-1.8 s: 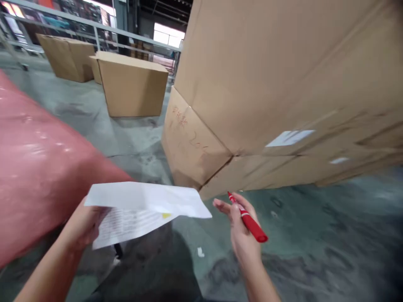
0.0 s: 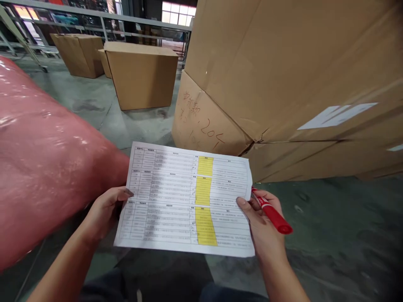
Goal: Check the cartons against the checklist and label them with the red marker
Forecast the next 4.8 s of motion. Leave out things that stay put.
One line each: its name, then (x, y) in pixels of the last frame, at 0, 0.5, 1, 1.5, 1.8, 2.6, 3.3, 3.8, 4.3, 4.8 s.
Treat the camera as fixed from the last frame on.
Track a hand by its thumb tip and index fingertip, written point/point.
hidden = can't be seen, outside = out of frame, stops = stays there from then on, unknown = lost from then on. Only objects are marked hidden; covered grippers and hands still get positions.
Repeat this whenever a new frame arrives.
red marker: (272, 213) (275, 216) (280, 219) (279, 219) (280, 219) (283, 221) (259, 212) (249, 211) (263, 212) (262, 212)
paper checklist with yellow column: (187, 199) (183, 199) (183, 199) (185, 198) (187, 197) (190, 198) (184, 208) (179, 206) (185, 202) (188, 201)
right hand: (236, 198)/(253, 193) (239, 199)/(254, 195) (243, 200)/(259, 197) (243, 200)/(260, 197) (241, 199)/(260, 196) (245, 199)/(263, 198) (231, 199)/(244, 196) (224, 200)/(236, 196) (235, 198)/(248, 195) (236, 199)/(247, 197)

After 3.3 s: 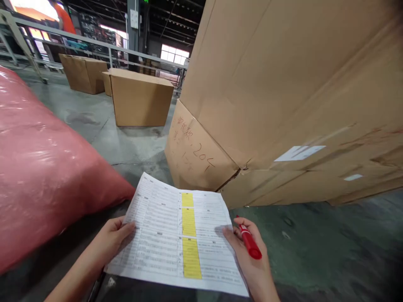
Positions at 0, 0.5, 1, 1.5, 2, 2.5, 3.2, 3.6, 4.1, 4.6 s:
red marker: (249, 240) (239, 239) (252, 240) (252, 240) (251, 240) (255, 241) (253, 241) (257, 242) (270, 246) (274, 249)
paper checklist with yellow column: (176, 235) (172, 232) (178, 228) (180, 227) (180, 226) (181, 226) (180, 226) (179, 216) (186, 217) (189, 216)
black pen: (97, 286) (100, 282) (103, 278) (103, 277) (101, 277) (102, 276) (102, 278) (109, 272) (111, 266) (112, 260)
left hand: (143, 222)/(139, 230) (139, 220)/(134, 230) (140, 216)/(142, 221) (147, 220)/(141, 228) (146, 220)/(140, 230) (146, 218)/(141, 227) (144, 220)/(139, 228) (138, 215)/(135, 223) (133, 211)/(140, 217) (136, 223)/(139, 225)
right hand: (223, 226)/(234, 221) (215, 226)/(227, 222) (226, 225)/(237, 221) (227, 226)/(237, 222) (226, 224)/(236, 221) (229, 224)/(240, 222) (227, 225)/(237, 220) (230, 225)/(240, 220) (234, 226)/(249, 221) (237, 226)/(253, 222)

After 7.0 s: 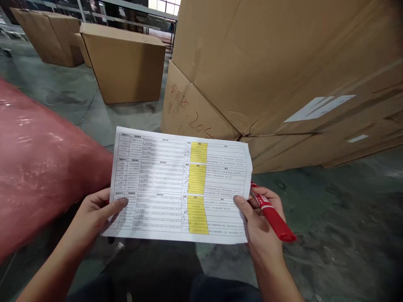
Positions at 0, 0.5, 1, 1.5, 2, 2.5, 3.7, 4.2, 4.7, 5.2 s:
red marker: (273, 215) (271, 214) (271, 214) (272, 215) (273, 217) (272, 216) (274, 218) (236, 210) (229, 210) (228, 209)
paper checklist with yellow column: (179, 185) (181, 188) (182, 187) (177, 185) (179, 185) (177, 185) (180, 186) (172, 209) (167, 210) (164, 205)
left hand: (130, 196)/(130, 188) (130, 198)/(131, 189) (127, 192)/(131, 187) (131, 195)/(130, 187) (129, 196)/(129, 188) (132, 196)/(130, 188) (130, 197)/(129, 189) (134, 211)/(134, 211) unknown
right hand: (234, 195)/(251, 190) (233, 195)/(250, 190) (234, 195)/(252, 190) (235, 196)/(252, 191) (235, 196)/(254, 192) (235, 197)/(253, 192) (235, 196)/(254, 192) (213, 204)/(224, 197) (207, 206)/(217, 200) (205, 202)/(217, 196)

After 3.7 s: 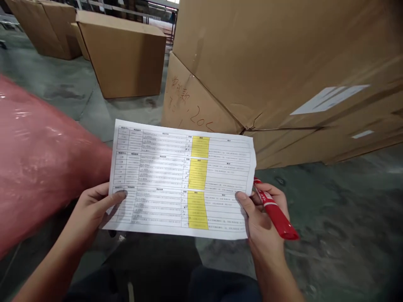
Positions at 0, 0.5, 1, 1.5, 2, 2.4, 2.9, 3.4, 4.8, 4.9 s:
red marker: (275, 212) (237, 204) (230, 204) (229, 203) (258, 207) (266, 209) (270, 210) (273, 212) stops
paper checklist with yellow column: (181, 180) (172, 203) (167, 204) (164, 199) (174, 184) (179, 186) (174, 186) stops
left hand: (129, 191)/(128, 183) (134, 205)/(134, 205) unknown
right hand: (236, 191)/(256, 186) (214, 198)/(225, 192) (208, 201)/(217, 194) (206, 197)/(217, 191) (224, 193)/(242, 186) (232, 194)/(249, 187) (234, 195)/(252, 188) (236, 197)/(255, 189) stops

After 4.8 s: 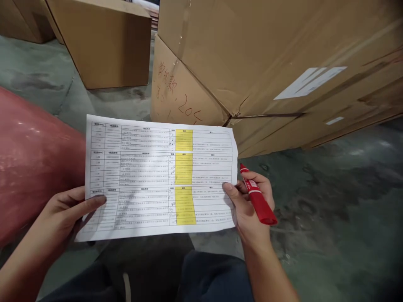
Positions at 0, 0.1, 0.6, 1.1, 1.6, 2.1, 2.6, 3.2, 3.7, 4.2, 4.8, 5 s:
black pen: hidden hidden hidden hidden hidden hidden hidden hidden (83, 245) (85, 244) (92, 239) (91, 239)

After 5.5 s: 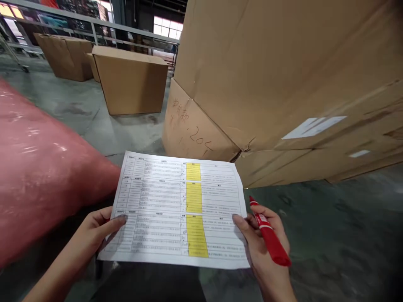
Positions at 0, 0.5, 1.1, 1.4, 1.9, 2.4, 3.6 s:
red marker: (269, 234) (262, 232) (271, 237) (273, 237) (258, 260) (235, 296) (209, 291)
paper checklist with yellow column: (178, 210) (174, 211) (176, 208) (179, 209) (166, 198) (164, 195) (161, 203)
black pen: (99, 268) (95, 271) (110, 270) (111, 271) (115, 265) hidden hidden
left hand: (131, 215)/(135, 209) (132, 215)/(134, 213) (132, 215)/(134, 212) (137, 216)/(140, 215) (130, 214)/(131, 211) (127, 214)/(128, 212) (118, 216)/(123, 219)

